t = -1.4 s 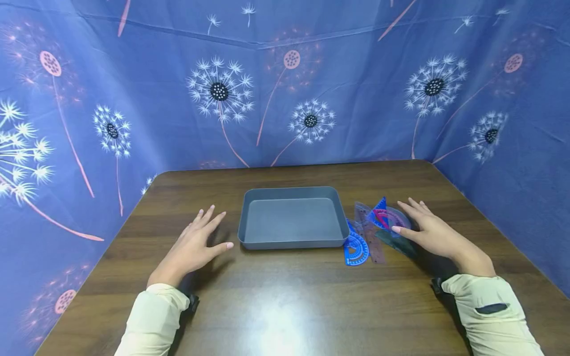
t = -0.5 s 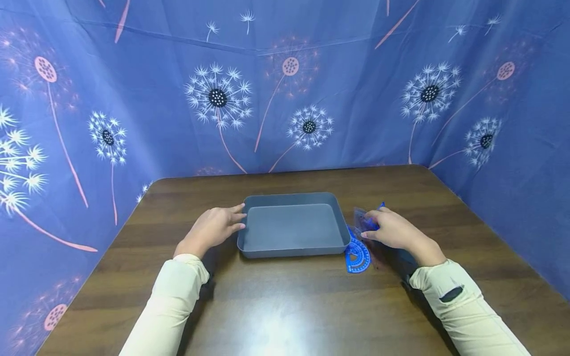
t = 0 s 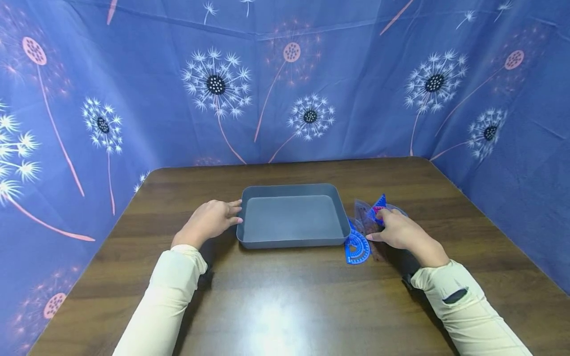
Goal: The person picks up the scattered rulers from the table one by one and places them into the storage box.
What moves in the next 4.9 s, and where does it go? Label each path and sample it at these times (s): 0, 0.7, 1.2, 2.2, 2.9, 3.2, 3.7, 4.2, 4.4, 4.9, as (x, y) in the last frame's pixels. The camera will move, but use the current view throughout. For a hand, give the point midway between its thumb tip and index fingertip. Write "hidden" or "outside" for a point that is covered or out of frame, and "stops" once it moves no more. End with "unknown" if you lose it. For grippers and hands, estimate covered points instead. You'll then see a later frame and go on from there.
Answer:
translucent purple straight ruler: (368, 231) (368, 222) (366, 225) (373, 224) (370, 214) (367, 212) (343, 206) (317, 209) (300, 214) (291, 236)
right hand: (379, 230) (384, 236) (384, 235) (381, 223) (379, 215) (376, 212) (351, 207) (323, 208) (312, 213) (306, 235)

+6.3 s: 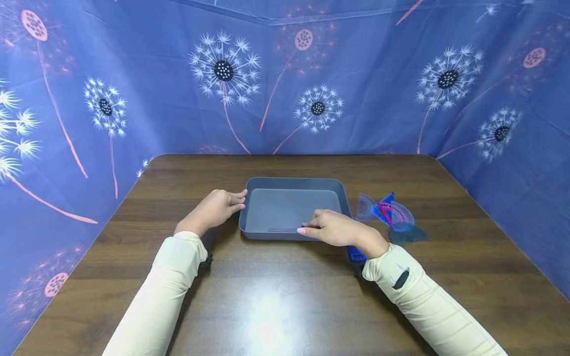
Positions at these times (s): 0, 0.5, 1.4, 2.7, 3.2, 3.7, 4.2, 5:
translucent teal protractor: (407, 235) (407, 235) (407, 235) (404, 232) (403, 229) (402, 212) (392, 197) (335, 195)
right hand: (308, 236) (335, 218) (396, 217) (403, 234) (402, 231) (402, 209) (410, 191) (354, 192)

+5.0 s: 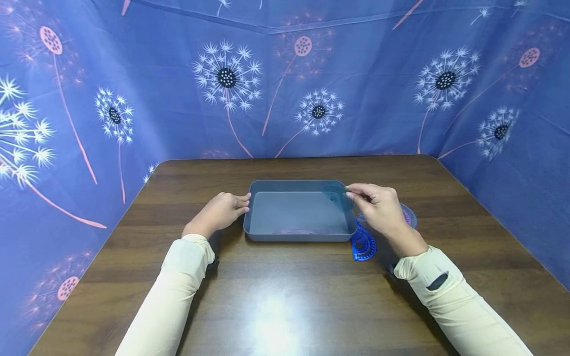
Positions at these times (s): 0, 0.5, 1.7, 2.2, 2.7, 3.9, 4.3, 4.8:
translucent teal protractor: (337, 195) (314, 221) (307, 228) (306, 228) (312, 233) stops
right hand: (355, 192) (324, 213) (316, 229) (316, 231) (339, 218) (400, 219) (400, 220) (403, 223)

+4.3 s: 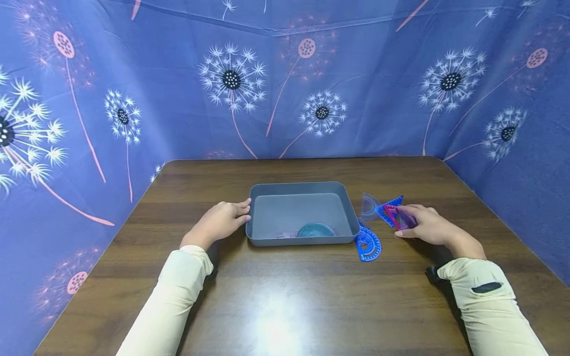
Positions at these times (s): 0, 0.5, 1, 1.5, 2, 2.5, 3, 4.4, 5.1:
clear pale blue protractor: (404, 217) (403, 216) (406, 216) (395, 217) (396, 215) (397, 217) (399, 217) (407, 200) (375, 177)
right hand: (403, 221) (407, 224) (409, 220) (411, 222) (406, 218) (411, 219) (416, 221) (426, 196) (398, 172)

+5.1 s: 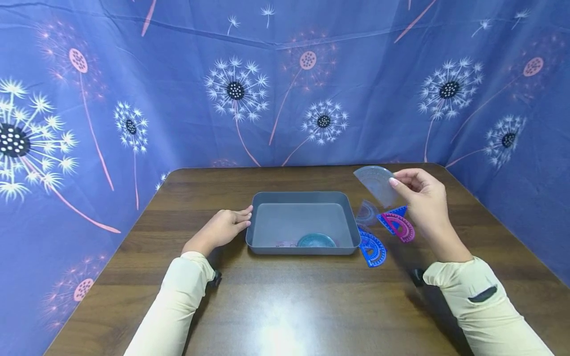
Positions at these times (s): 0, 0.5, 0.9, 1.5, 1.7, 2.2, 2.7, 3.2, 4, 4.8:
clear pale blue protractor: (377, 184) (331, 200) (321, 220) (316, 224) stops
right hand: (399, 179) (345, 191) (330, 210) (327, 226) (326, 227) (326, 229) (326, 229) (346, 229) (393, 224) (406, 237)

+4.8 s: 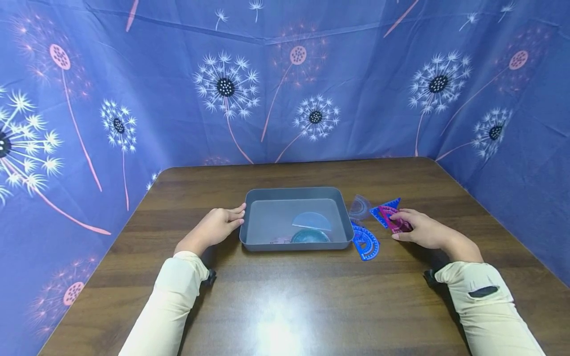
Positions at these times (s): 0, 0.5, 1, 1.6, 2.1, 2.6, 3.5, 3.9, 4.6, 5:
pink protractor: (395, 220) (395, 221) (396, 223) (397, 227) (398, 229) (398, 230) (400, 231) (404, 232) (387, 211) (369, 203)
right hand: (398, 230) (404, 234) (404, 226) (404, 227) (405, 228) (405, 228) (404, 227) (404, 219) (400, 198) (384, 194)

